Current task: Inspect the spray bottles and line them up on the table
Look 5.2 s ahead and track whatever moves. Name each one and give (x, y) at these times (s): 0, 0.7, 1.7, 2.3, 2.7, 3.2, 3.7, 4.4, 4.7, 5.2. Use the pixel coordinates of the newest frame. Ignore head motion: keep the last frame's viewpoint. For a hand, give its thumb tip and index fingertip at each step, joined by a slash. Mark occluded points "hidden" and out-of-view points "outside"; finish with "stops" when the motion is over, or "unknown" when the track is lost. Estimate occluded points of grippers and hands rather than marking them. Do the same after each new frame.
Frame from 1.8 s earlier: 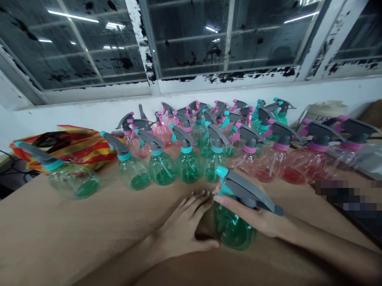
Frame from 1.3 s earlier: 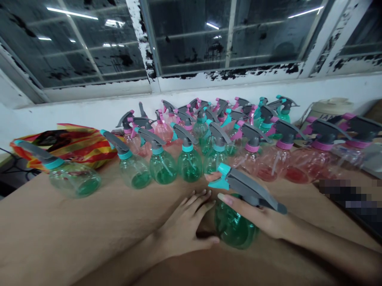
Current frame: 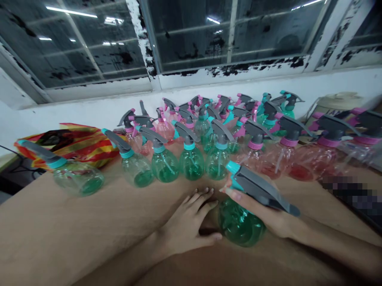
green spray bottle with grey and teal trigger: (242, 214) (240, 213) (241, 214) (241, 214) (242, 215) (242, 215) (242, 215) (244, 216) (242, 218) (229, 225)
left hand: (220, 240)/(217, 203) (221, 241)/(217, 204) (221, 241)/(218, 202) (221, 240)/(217, 203) (221, 241)/(218, 203) (220, 239)/(218, 203) (220, 240)/(218, 202) (221, 241)/(219, 203) (222, 249)/(218, 203) (236, 269)/(220, 199)
right hand: (229, 193)/(226, 193) (226, 195)/(214, 172) (227, 195)/(214, 177) (228, 197)/(214, 175) (227, 196)/(223, 193) (228, 196)/(218, 178) (227, 197)/(217, 176) (227, 193)/(226, 191) (226, 198)/(217, 179) (210, 208)/(204, 185)

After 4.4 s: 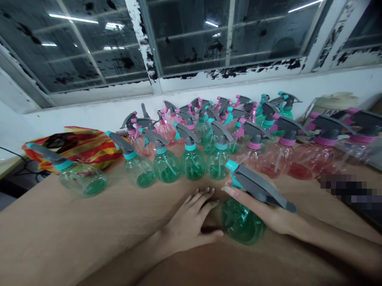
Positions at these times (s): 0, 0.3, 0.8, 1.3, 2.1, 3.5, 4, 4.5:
green spray bottle with grey and teal trigger: (244, 213) (242, 214) (229, 221) (150, 252) (106, 187) (106, 173) stops
green spray bottle with grey and teal trigger: (138, 167) (138, 167) (138, 167) (138, 167) (140, 173) (213, 226) (240, 214) (241, 200)
left hand: (223, 239)/(220, 202) (223, 247)/(219, 202) (237, 265)/(221, 198) (171, 265)/(153, 229) (108, 195)/(92, 179) (224, 274)/(208, 204) (228, 241)/(219, 188) (208, 216)/(209, 190)
right hand: (227, 191)/(226, 189) (226, 195)/(218, 178) (212, 204)/(205, 184) (104, 264)/(121, 208) (126, 178)/(147, 152) (199, 218)/(194, 189) (228, 188)/(221, 175) (229, 179)/(223, 176)

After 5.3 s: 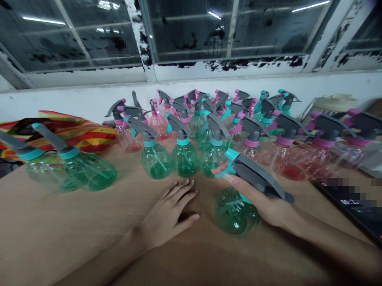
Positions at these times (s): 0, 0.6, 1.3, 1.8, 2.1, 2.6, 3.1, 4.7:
right hand: (226, 177)/(220, 174) (225, 182)/(217, 175) (229, 181)/(226, 185) (226, 185)/(216, 167) (224, 186)/(214, 167) (226, 183)/(221, 179) (227, 186)/(216, 171) unknown

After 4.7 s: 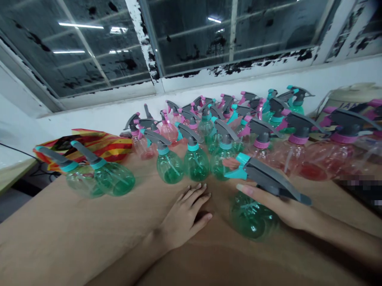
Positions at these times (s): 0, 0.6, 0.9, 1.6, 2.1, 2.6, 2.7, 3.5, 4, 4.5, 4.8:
green spray bottle with grey and teal trigger: hidden (255, 208) (256, 210) (249, 210) (182, 227) (139, 209) (141, 196) (142, 175) (140, 170) stops
green spray bottle with grey and teal trigger: (169, 163) (169, 163) (169, 163) (169, 163) (169, 163) (169, 163) (169, 163) (169, 163) (169, 163) (167, 175) (172, 203)

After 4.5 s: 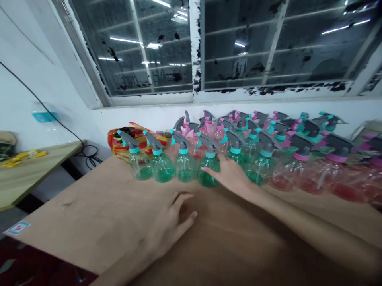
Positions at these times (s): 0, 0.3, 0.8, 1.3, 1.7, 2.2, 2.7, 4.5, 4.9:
green spray bottle with grey and teal trigger: (209, 168) (219, 189) (299, 223) (327, 214) (315, 203) (314, 202) (311, 200) hidden (316, 207)
left hand: (193, 212)/(194, 197) (221, 212)/(208, 178) (311, 262)/(288, 205) (291, 246)/(275, 196) (267, 226)/(259, 196) (266, 226)/(260, 198) (264, 222)/(259, 198) (260, 218)/(260, 198) (259, 219)/(259, 198)
right hand: (204, 166)/(216, 156) (218, 193)/(227, 178) (313, 222)/(295, 182) (309, 188)/(299, 180) (300, 184)/(293, 178) (301, 184)/(290, 176) (299, 186)/(288, 170) unknown

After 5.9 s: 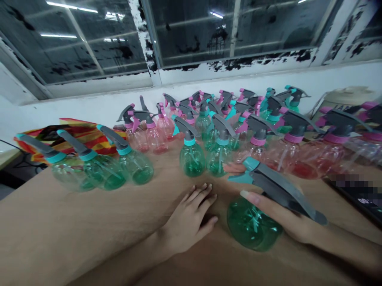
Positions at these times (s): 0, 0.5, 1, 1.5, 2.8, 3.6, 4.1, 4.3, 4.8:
green spray bottle with grey and teal trigger: (254, 216) (257, 219) (259, 221) (257, 220) (254, 224) (167, 202) (160, 167) (158, 164) (154, 165)
right hand: (242, 197)/(230, 172) (244, 200)/(236, 190) (246, 200)/(235, 188) (246, 197)/(237, 175) (241, 226)/(234, 178) (155, 201)/(167, 174) (151, 161)/(161, 147) (149, 157)/(160, 145) (179, 169)/(185, 164)

